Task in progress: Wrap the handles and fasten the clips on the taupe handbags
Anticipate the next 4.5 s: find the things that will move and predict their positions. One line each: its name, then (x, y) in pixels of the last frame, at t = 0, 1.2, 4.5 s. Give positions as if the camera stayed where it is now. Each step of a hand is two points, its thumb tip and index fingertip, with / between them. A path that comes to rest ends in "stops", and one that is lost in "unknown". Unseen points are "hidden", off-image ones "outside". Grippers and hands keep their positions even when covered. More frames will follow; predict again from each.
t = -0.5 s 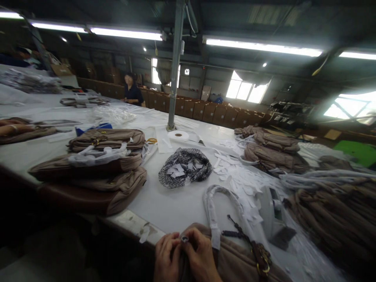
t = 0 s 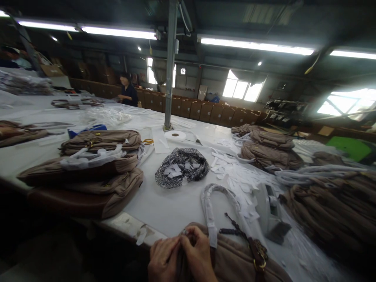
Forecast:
taupe handbag with white-wrapped handles: (230, 259) outside outside
left hand: (177, 246)/(180, 241) (179, 212)/(179, 212) (201, 280)/(203, 281)
right hand: (183, 236)/(184, 236) (213, 228)/(213, 233) (229, 257)/(225, 264)

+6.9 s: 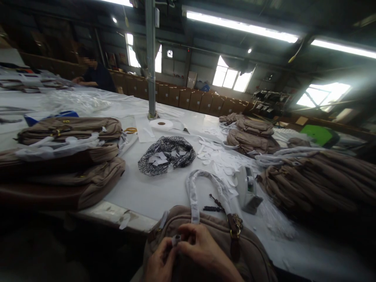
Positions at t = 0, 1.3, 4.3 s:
small white paper wrap: (176, 240) (183, 236) (187, 236)
left hand: (178, 244)/(179, 245) (183, 244)/(184, 243) (186, 245)/(186, 250)
right hand: (181, 245)/(175, 238) (187, 238)/(185, 242) (235, 226)/(233, 229)

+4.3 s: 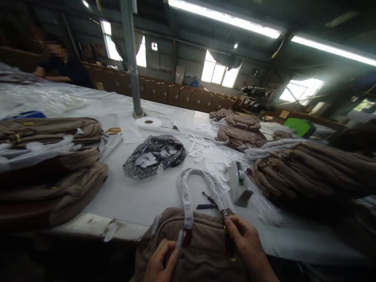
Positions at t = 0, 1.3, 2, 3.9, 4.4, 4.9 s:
taupe handbag with white-wrapped handles: (201, 251) (203, 248) (201, 250) hidden (208, 239) (204, 241)
left hand: (178, 250)/(178, 255) (174, 247)/(174, 249) (174, 249)/(175, 256) unknown
right hand: (227, 223)/(225, 226) (179, 248)/(179, 255) (196, 234)/(193, 229) unknown

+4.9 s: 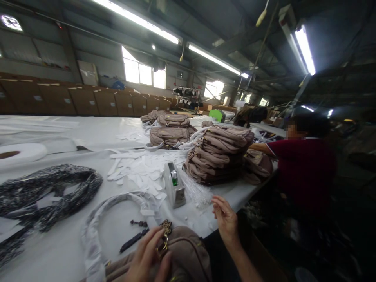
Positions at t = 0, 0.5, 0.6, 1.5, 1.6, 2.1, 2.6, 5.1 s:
taupe handbag with white-wrapped handles: (142, 279) outside stops
thin clear plastic tie: hidden (209, 199) (213, 198) (186, 241) (184, 242) (172, 232) hidden hidden
right hand: (214, 205)/(210, 202) (218, 196)/(219, 195) (221, 196)/(223, 197) (190, 243)/(186, 249) (188, 241)/(184, 248) (173, 230)/(172, 236) (166, 222)/(165, 226) unknown

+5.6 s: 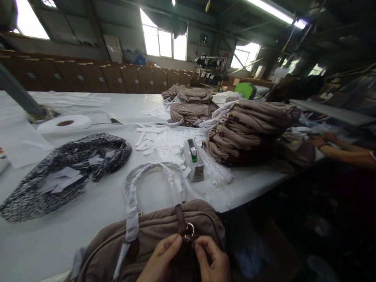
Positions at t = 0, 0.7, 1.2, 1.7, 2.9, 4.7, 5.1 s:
gold ring clip with dark charm: (188, 240) (186, 244) (186, 245) (185, 226) (181, 243) (183, 238) (184, 236)
left hand: (185, 240)/(191, 240) (190, 252)/(191, 241) (189, 251)/(190, 237) (189, 233)/(189, 229) (182, 238)/(182, 234) unknown
right hand: (197, 246)/(194, 249) (193, 248)/(191, 254) (198, 240)/(195, 245) (180, 203)/(177, 206) (199, 238)/(196, 247) (193, 242)/(189, 238) (188, 244)/(187, 253)

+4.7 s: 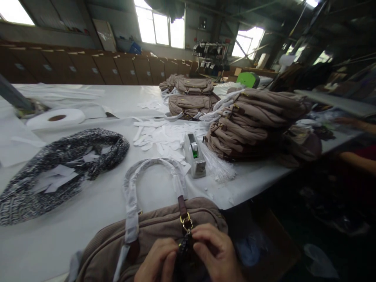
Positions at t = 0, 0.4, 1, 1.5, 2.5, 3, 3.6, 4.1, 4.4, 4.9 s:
gold ring clip with dark charm: (186, 240) (186, 238) (190, 233) (191, 236) (188, 233) (186, 232) (190, 230) (190, 227) (188, 228) (187, 227)
thin clear plastic tie: hidden hidden (198, 214) (194, 218) (190, 223) (186, 219) (189, 217) (188, 212) (185, 215) (184, 211)
right hand: (196, 245)/(192, 240) (190, 247)/(190, 256) (200, 223)/(199, 229) (199, 224)/(195, 229) (196, 226)/(192, 233) (191, 225)/(184, 223) (195, 216)/(191, 223) (198, 211)/(194, 219) (193, 213)/(192, 220) (192, 213)/(189, 217)

